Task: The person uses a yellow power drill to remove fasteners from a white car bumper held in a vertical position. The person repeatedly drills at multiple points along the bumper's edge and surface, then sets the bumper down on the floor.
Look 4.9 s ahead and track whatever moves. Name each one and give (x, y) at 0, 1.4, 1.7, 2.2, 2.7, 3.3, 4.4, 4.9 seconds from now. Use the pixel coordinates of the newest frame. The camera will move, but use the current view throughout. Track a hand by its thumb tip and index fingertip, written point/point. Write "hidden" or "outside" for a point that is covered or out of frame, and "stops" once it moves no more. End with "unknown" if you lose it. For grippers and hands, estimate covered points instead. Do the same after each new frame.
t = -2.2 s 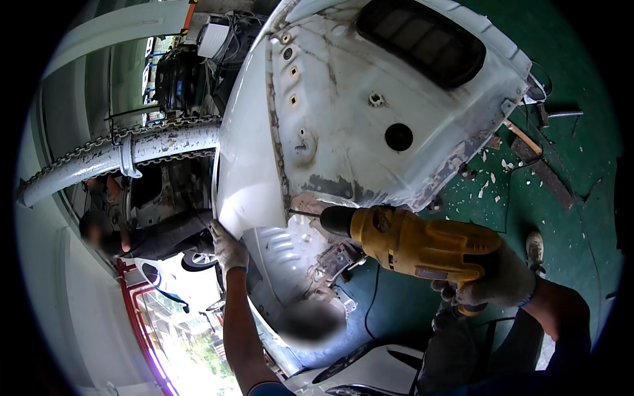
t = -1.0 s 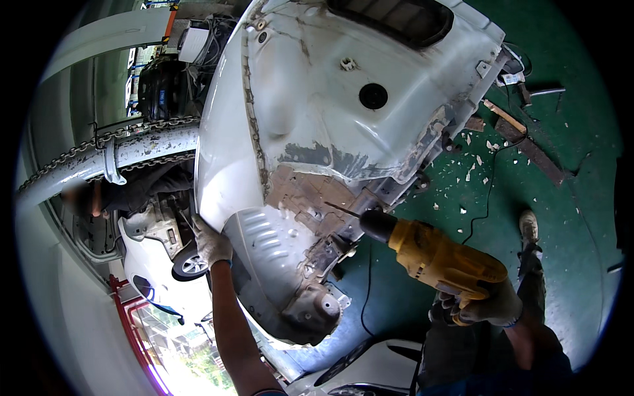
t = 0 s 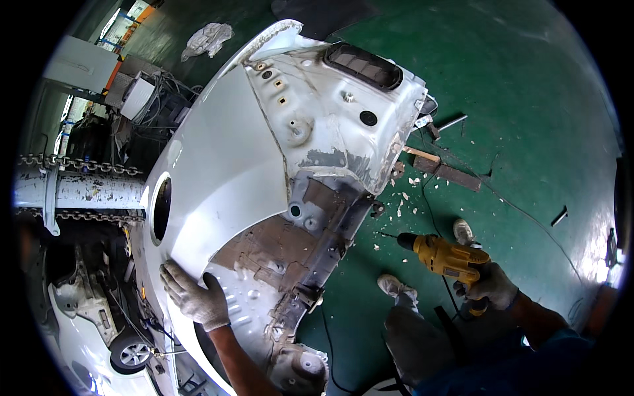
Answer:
yellow power drill: (448, 258) (477, 113) (428, 102) (418, 101) (379, 99) (385, 101) (356, 158) (342, 163)
left hand: (201, 277)/(165, 260) (351, 225)/(343, 214) (296, 237)/(296, 220) (254, 218)/(257, 206) (254, 216)/(257, 205) (256, 213)/(258, 204) (248, 197)/(257, 186) (249, 198)/(256, 188)
right hand: (469, 294)/(458, 267) (555, 128)/(519, 78) (524, 99)/(464, 32) (524, 92)/(454, 19) (481, 78)/(416, 39) (486, 79)/(417, 41) (464, 180)/(447, 107) (452, 186)/(422, 101)

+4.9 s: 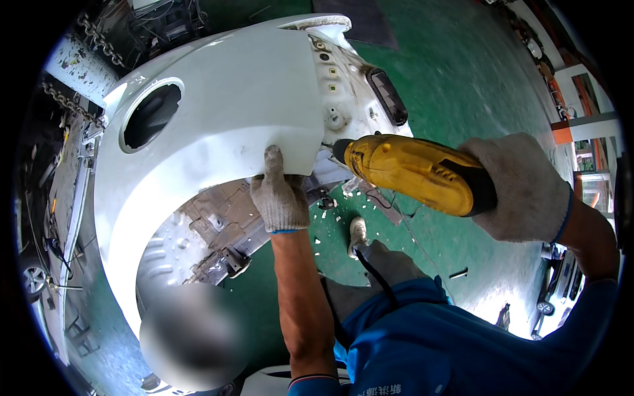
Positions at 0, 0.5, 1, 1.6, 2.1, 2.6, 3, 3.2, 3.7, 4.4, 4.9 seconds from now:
yellow power drill: (411, 169) (414, 166) (428, 157) (386, 174) (454, 169) (435, 173) (435, 173) (434, 173) (432, 172) (429, 163) (436, 173)
left hand: (273, 149)/(272, 143) (274, 149)/(267, 142) (273, 149)/(273, 142) (276, 142)/(278, 137) (270, 146)/(274, 143) (268, 150)/(255, 144) (266, 150)/(259, 147) (267, 149)/(266, 143) (271, 142)/(279, 136) (266, 147)/(273, 141) (272, 144)/(275, 140)
right hand: (463, 204)/(468, 168) (470, 201)/(464, 167) (477, 213)/(457, 191) (435, 199)/(432, 165) (501, 216)/(493, 192) (479, 205)/(470, 178) (478, 204)/(471, 176) (478, 204)/(473, 174) (479, 204)/(478, 171) (483, 193)/(476, 160) (478, 221)/(466, 205)

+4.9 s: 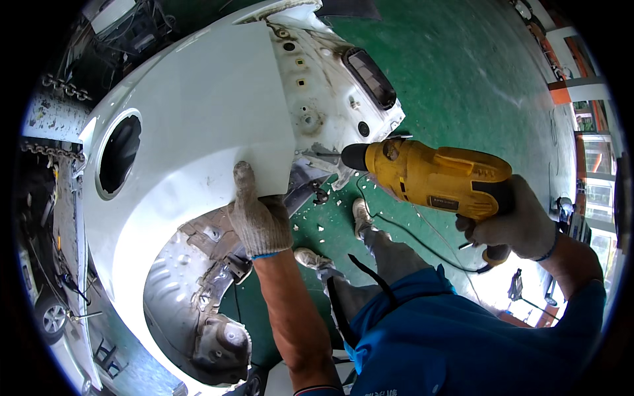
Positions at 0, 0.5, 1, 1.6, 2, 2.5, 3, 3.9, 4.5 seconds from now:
yellow power drill: (431, 177) (416, 187) (438, 192) (439, 186) (447, 203) (452, 185) (451, 172) (443, 161) (439, 183)
left hand: (240, 165)/(246, 154) (240, 171)/(244, 161) (248, 161)/(249, 149) (252, 159)/(262, 148) (234, 174)/(226, 162) (326, 166)/(321, 162) (315, 213)/(297, 203) (261, 170)/(240, 161) (263, 159)/(257, 149)
right hand: (480, 236)/(467, 212) (473, 223)/(464, 188) (488, 230)/(482, 197) (483, 223)/(478, 189) (489, 229)/(482, 187) (488, 193)/(479, 180) (499, 187)/(490, 148) (495, 182)/(485, 150) (486, 212)/(485, 179)

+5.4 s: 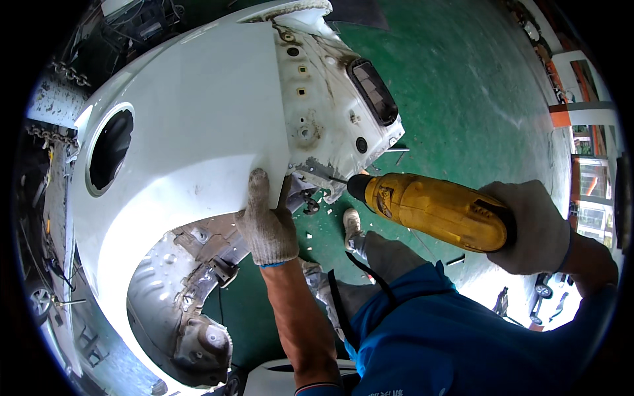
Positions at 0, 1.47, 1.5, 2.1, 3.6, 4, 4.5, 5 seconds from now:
yellow power drill: (431, 208) (424, 212) (424, 213) (422, 204) (349, 295) (360, 286) (363, 284) (355, 276)
left hand: (255, 174)/(251, 163) (254, 177)/(248, 165) (253, 178)/(247, 165) (251, 174)/(247, 162) (288, 186)/(284, 174) (328, 180)/(305, 166) (324, 189)/(312, 177) (311, 200)/(313, 184)
right hand: (478, 246)/(482, 213) (486, 238)/(478, 202) (487, 237)/(478, 202) (472, 239)/(470, 204) (367, 325)/(366, 311) (372, 311)/(371, 301) (371, 308)/(371, 298) (359, 314)/(361, 287)

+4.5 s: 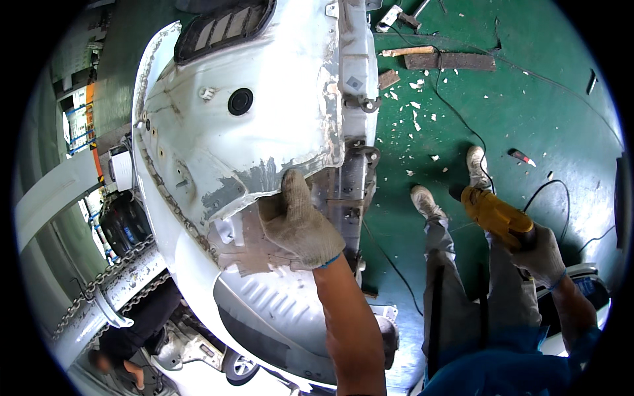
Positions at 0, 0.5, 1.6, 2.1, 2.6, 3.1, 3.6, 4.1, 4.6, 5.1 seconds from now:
yellow power drill: (495, 216) (470, 220) (439, 111) (431, 126) (429, 127) (423, 127) (423, 137) (438, 139) (429, 114) (424, 122)
left hand: (291, 175)/(279, 168) (290, 201)/(284, 177) (286, 175)/(271, 169) (276, 191)/(266, 182) (171, 265)/(169, 232) (171, 249)/(171, 224) (323, 151)/(297, 144) (312, 134)/(297, 134) (316, 135)/(297, 134) (303, 144)/(292, 131)
right hand: (515, 254)/(514, 233) (487, 284)/(488, 231) (459, 142)/(447, 126) (479, 153)/(459, 122) (480, 154)/(466, 120) (479, 149)/(466, 118) (478, 155)/(469, 120) (498, 158)/(489, 129) (480, 145)/(473, 109) (481, 156)/(471, 110)

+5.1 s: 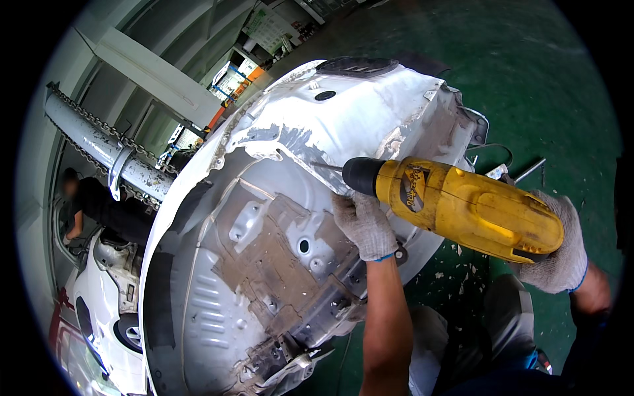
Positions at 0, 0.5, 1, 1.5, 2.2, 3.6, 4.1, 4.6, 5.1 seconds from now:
left hand: (349, 185)/(350, 171) (360, 180)/(347, 172) (362, 178)/(347, 169) (362, 177)/(347, 170) (355, 179)/(351, 170) (360, 182)/(347, 172) (364, 180)/(347, 171) stops
right hand: (509, 274)/(512, 207) (511, 268)/(511, 207) (515, 273)/(515, 200) (514, 275)/(520, 195) (520, 277)/(516, 200) (513, 279)/(513, 216) (519, 286)/(522, 217) (518, 284)/(522, 211) (521, 283)/(527, 213)

